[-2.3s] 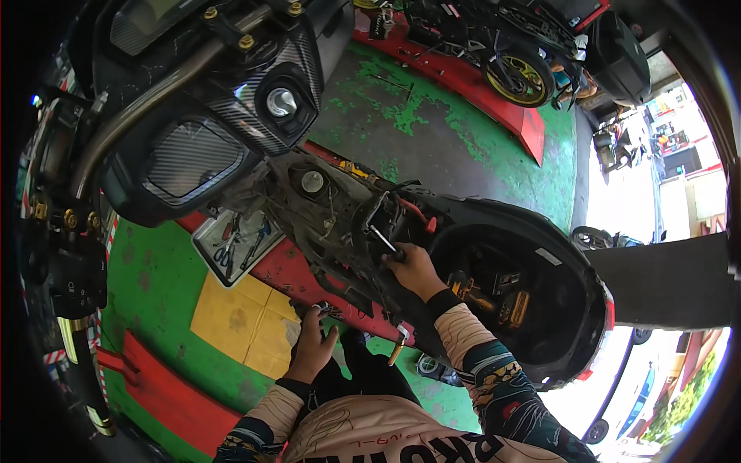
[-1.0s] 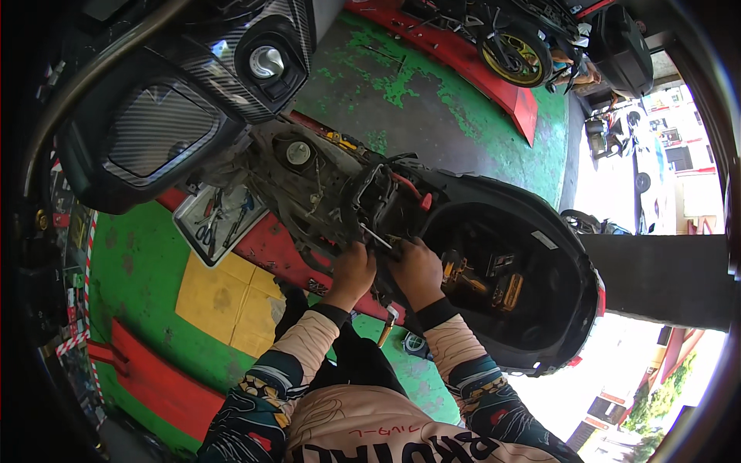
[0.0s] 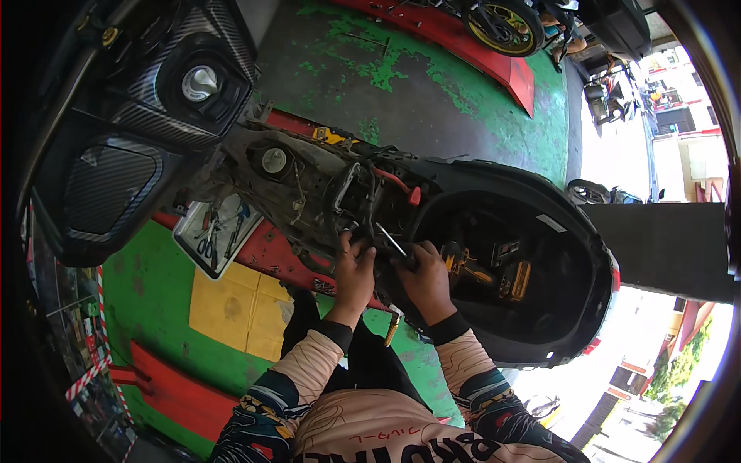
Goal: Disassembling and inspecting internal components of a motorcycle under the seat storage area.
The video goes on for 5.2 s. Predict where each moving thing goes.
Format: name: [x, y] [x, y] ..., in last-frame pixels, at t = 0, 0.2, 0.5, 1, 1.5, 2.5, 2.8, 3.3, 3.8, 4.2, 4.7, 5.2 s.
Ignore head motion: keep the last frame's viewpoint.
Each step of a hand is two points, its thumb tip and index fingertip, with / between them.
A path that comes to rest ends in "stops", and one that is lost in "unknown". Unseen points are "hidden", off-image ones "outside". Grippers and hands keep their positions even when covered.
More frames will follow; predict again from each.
black-handled screwdriver: [403, 253] [390, 249] [391, 252] [422, 268] [412, 304] [396, 293] [405, 287] [407, 285] [413, 295] [419, 289] [414, 284] hidden
black electrical module with wiring harness: hidden hidden hidden hidden hidden [342, 238] [369, 220] [360, 111] [299, 107] hidden hidden hidden
battery cable with red terminal cap: [413, 194] [413, 194] [413, 194] [413, 194] [413, 194] [413, 194] [413, 194] [413, 194] [413, 194] [413, 194] [383, 147] [376, 147]
left hand: [374, 249]/[356, 230] [374, 246]/[359, 230] [374, 246]/[360, 227] [367, 256]/[343, 232] [342, 252]/[323, 235] [327, 168]/[305, 145] [375, 150]/[358, 115] [339, 69]/[338, 68] [270, 87]/[277, 88] [274, 86]/[270, 90] [359, 193]/[367, 157] [347, 177]/[363, 147]
right hand: [401, 262]/[407, 255] [397, 260]/[404, 253] [400, 257]/[399, 251] [417, 283]/[425, 270] [427, 326]/[430, 301] [397, 320]/[410, 296] [404, 309]/[415, 286] [409, 307]/[420, 287] [411, 319]/[424, 294] [418, 310]/[431, 287] [415, 304]/[426, 284] unknown

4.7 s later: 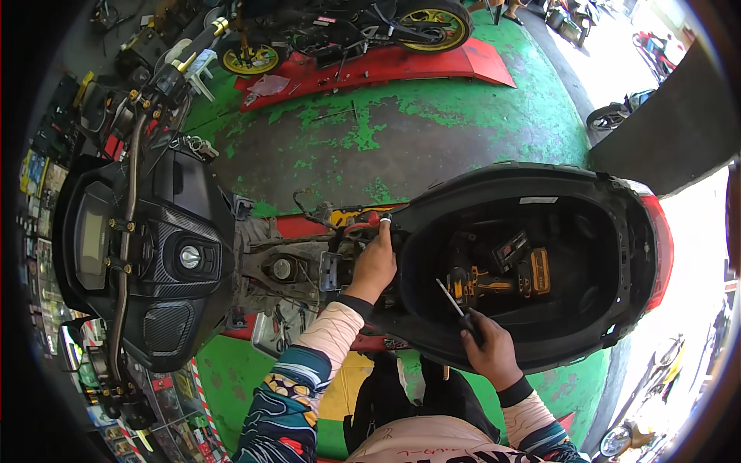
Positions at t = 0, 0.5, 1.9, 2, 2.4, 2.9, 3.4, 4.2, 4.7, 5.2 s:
black-handled screwdriver: [463, 316] hidden [460, 223] [462, 223] [467, 220] [487, 237] [493, 304] [468, 314] [472, 313] [486, 308]
battery cable with red terminal cap: [373, 218] [371, 218] [399, 212] [401, 212] [403, 208] [403, 206] [395, 195] [352, 181] [345, 189] [363, 186]
left hand: [392, 255]/[384, 223] [379, 246]/[379, 215] [414, 225]/[413, 201] [419, 234]/[420, 209] [431, 237]/[433, 205] [430, 232]/[437, 203] [396, 195]/[383, 165] [344, 211]/[332, 181] [354, 213]/[337, 187] [405, 307]/[388, 282]

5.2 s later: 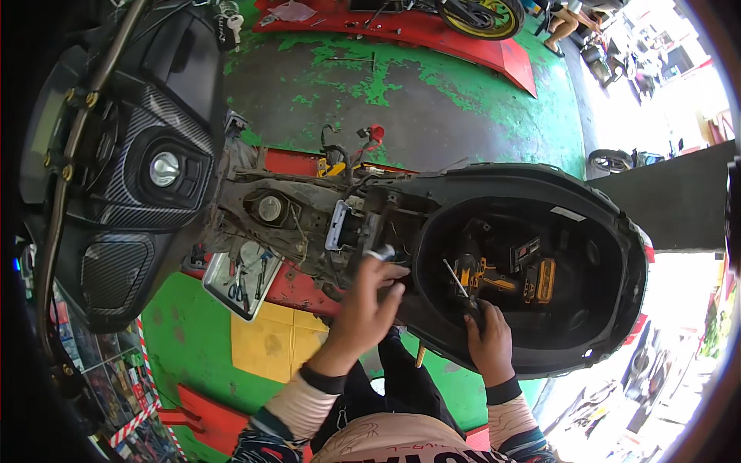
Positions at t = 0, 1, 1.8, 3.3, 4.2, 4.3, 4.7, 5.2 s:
black-handled screwdriver: [467, 296] [470, 291] [470, 289] [434, 235] [446, 170] [447, 172] [455, 176] [446, 215]
black under-seat storage bin: [504, 266] [504, 266] [504, 266] [496, 270] [506, 247] [505, 251] [507, 245] [493, 252]
thin wire lead with yellow end: [390, 266] [387, 271] [382, 281] hidden hidden hidden hidden hidden
left hand: [393, 282]/[380, 251] [386, 287]/[371, 268] [382, 295]/[372, 287] [409, 267]/[383, 257] [421, 237]/[390, 221] [420, 236]/[391, 220] [419, 234]/[398, 215] [419, 253]/[390, 233]
right hand: [473, 319]/[482, 303] [476, 311]/[484, 297] [478, 308]/[486, 295] [435, 240]/[436, 219] [437, 191]/[437, 183] [438, 195]/[438, 186] [446, 194]/[448, 181] [451, 224]/[440, 200]

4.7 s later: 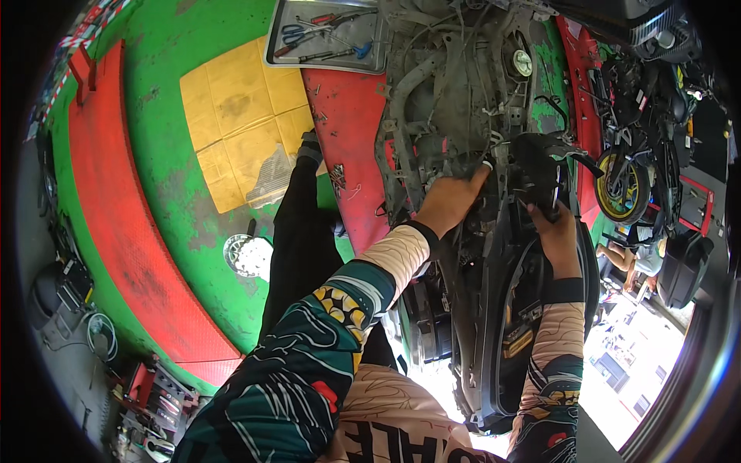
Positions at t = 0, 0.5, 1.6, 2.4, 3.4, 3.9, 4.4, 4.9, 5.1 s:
black-handled screwdriver: [553, 208] [517, 214] [546, 278] [556, 280] [488, 228] [501, 226] [526, 247] [534, 243] [537, 242]
black under-seat storage bin: [538, 284] [534, 280] [530, 261] [539, 247] [532, 249] [533, 249] [529, 266] [536, 254] [541, 253]
left hand: [474, 193]/[486, 166] [454, 201]/[464, 164] [442, 242]/[438, 205] [416, 239]/[435, 210] [377, 230]/[389, 214] [412, 218]/[410, 219] [413, 228]/[407, 227] stops
right hand: [537, 207]/[542, 203] [514, 222]/[527, 202] [525, 253]/[538, 251] [518, 268]/[527, 260] [495, 248]/[504, 221] [497, 247]/[512, 231] [529, 259]/[538, 255] [514, 243]/[527, 238] [508, 243]/[518, 239]

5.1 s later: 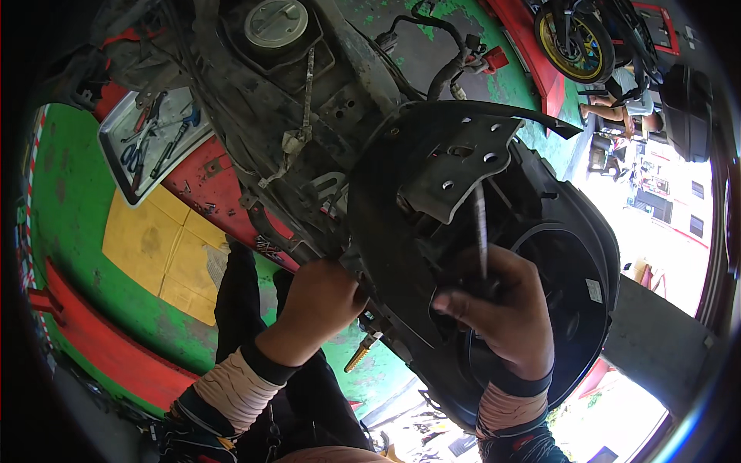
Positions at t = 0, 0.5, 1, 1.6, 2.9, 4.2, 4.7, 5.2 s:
black-handled screwdriver: [483, 269] [480, 260] [484, 232] hidden [519, 267] hidden hidden hidden
black under-seat storage bin: [498, 272] [498, 269] [509, 266] [510, 262] [509, 250] [516, 260] [516, 257] [502, 257]
thin wire lead with yellow end: hidden hidden [396, 285] [439, 291] [373, 286] [427, 287] [418, 285] [395, 282]
left hand: [359, 284]/[351, 283] [363, 285]/[358, 285] [384, 283]/[373, 282] [391, 276]/[401, 265] [379, 325]/[333, 278] [413, 288]/[388, 253] [410, 284]/[383, 251] [388, 282]/[365, 254]
right hand: [437, 301]/[456, 274] [439, 282]/[444, 263] [445, 271]/[448, 253] [454, 291]/[475, 235] [532, 306]/[539, 244] [429, 309]/[435, 253] [418, 313]/[426, 268] [400, 313]/[403, 242]

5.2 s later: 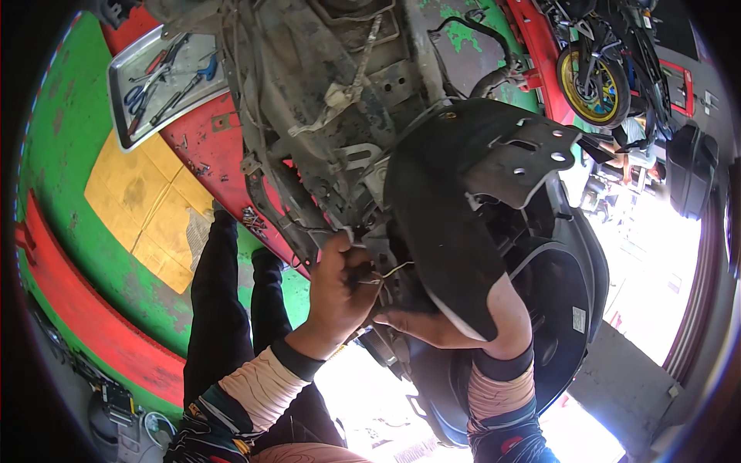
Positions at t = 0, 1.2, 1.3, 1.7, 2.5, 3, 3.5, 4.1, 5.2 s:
black under-seat storage bin: [509, 266] [511, 271] [514, 271] [514, 273] [516, 273] [514, 273] [511, 268] [506, 282] [499, 289]
thin wire lead with yellow end: [384, 277] [395, 294] [396, 298] [406, 309] [409, 302] [401, 312] [367, 325] [371, 297] [278, 231]
left hand: [377, 276]/[360, 243] [389, 279]/[372, 259] [386, 282]/[374, 260] [391, 292]/[383, 261] [395, 287]/[384, 258] [376, 289]/[378, 267] [362, 306]/[372, 268] [352, 292]/[368, 248] [287, 235]/[270, 205]
right hand: [395, 308]/[414, 234] [409, 319]/[438, 263] [415, 316]/[432, 269] [405, 316]/[422, 259] [412, 325]/[434, 254] [412, 349]/[445, 284] [467, 363]/[482, 264] [500, 317]/[471, 233] [497, 259]/[460, 206]

